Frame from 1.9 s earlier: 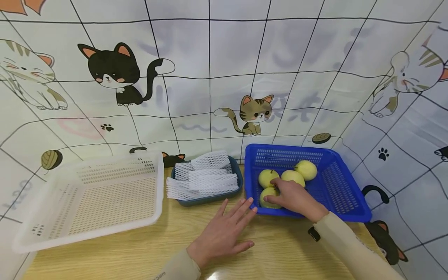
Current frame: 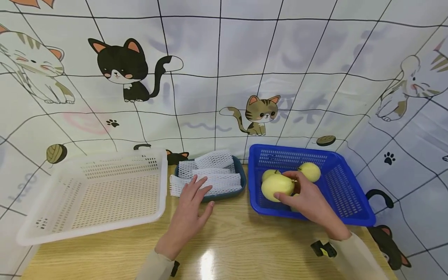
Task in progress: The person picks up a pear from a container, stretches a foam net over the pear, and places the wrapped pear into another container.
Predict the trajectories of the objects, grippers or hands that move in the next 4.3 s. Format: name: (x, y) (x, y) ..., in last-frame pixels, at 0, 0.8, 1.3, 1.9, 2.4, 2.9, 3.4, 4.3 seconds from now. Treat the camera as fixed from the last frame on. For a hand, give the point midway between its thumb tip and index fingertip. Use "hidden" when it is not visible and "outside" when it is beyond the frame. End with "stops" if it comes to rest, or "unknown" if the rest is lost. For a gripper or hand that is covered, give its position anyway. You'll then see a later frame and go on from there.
yellow pear: (277, 187) (230, 216) (221, 223) (220, 225) stops
left hand: (215, 195) (195, 197) (195, 199) (200, 195) (211, 183) (219, 175) (217, 180) (202, 175)
right hand: (282, 184) (233, 215) (223, 222) (220, 225) (224, 220) (232, 220) (239, 212) (248, 199)

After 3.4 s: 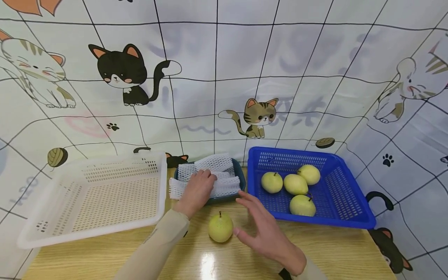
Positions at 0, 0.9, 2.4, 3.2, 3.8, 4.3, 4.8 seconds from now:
white foam net sleeve: (221, 184) (210, 180) (216, 226) (207, 223) (218, 227) (231, 229) (226, 229)
left hand: (216, 183) (201, 177) (215, 206) (209, 191) (218, 199) (223, 206) (218, 207)
right hand: (237, 214) (246, 201) (223, 198) (228, 201) (228, 202) (229, 203) (238, 202)

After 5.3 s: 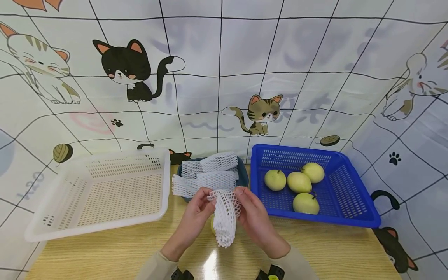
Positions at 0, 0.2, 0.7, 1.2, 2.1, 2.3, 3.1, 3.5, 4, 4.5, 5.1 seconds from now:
left hand: (219, 200) (221, 201) (217, 204) (214, 206) (212, 203) (211, 203) (214, 208) (214, 209) (212, 207) (212, 215) (213, 219)
right hand: (236, 192) (227, 198) (232, 199) (231, 206) (237, 201) (235, 201) (235, 204) (237, 209) (238, 208) (240, 211) (240, 213)

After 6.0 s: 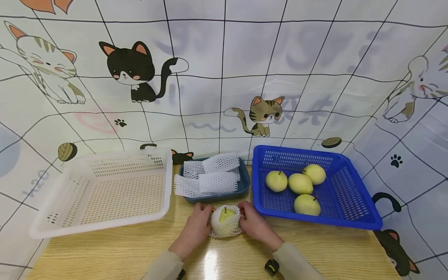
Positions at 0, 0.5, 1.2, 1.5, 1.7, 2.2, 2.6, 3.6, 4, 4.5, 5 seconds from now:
yellow pear: (225, 222) (225, 222) (225, 220) (225, 220) (225, 219) (222, 211) (215, 207) (217, 203) (219, 208) (220, 212) (226, 210)
white foam net sleeve: (225, 222) (226, 218) (226, 218) (225, 219) (225, 218) (222, 214) (216, 210) (217, 207) (220, 210) (221, 213) (226, 212)
left hand: (214, 218) (216, 220) (225, 218) (226, 221) (226, 220) (221, 208) (217, 204) (220, 203) (221, 204) (226, 209) (222, 210)
right hand: (241, 215) (241, 215) (231, 219) (230, 221) (230, 220) (234, 209) (233, 213) (234, 219) (238, 200) stops

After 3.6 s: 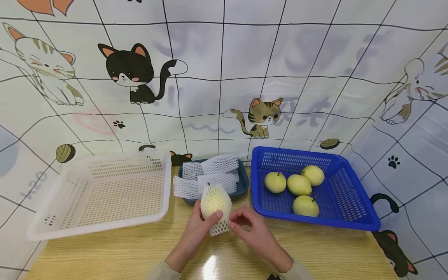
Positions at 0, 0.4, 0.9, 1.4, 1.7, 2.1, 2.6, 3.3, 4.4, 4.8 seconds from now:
yellow pear: (216, 205) (218, 209) (220, 212) (225, 211) (225, 211) (225, 211) (225, 213) (216, 213) (167, 192) (148, 175)
white foam net sleeve: (216, 208) (219, 211) (220, 214) (225, 213) (225, 212) (225, 213) (224, 215) (216, 216) (167, 194) (148, 176)
left hand: (219, 204) (220, 205) (224, 211) (220, 212) (215, 219) (215, 228) (211, 218) (211, 203) (170, 186) (152, 171)
right hand: (232, 221) (237, 201) (232, 203) (234, 201) (235, 200) (235, 201) (234, 203) (232, 200) (205, 205) (178, 215)

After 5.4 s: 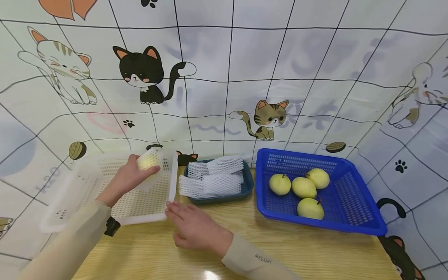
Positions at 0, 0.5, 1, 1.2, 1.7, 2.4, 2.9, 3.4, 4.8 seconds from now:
yellow pear: (149, 163) (153, 170) (158, 178) stops
white foam net sleeve: (150, 164) (151, 173) (157, 180) stops
left hand: (151, 164) (153, 169) (160, 177) (162, 178) (162, 177) (158, 171) (161, 162) (182, 154) (273, 233)
right hand: (172, 222) (171, 225) (171, 225) (171, 225) (170, 225) (171, 224) (188, 222) (224, 214) (304, 188)

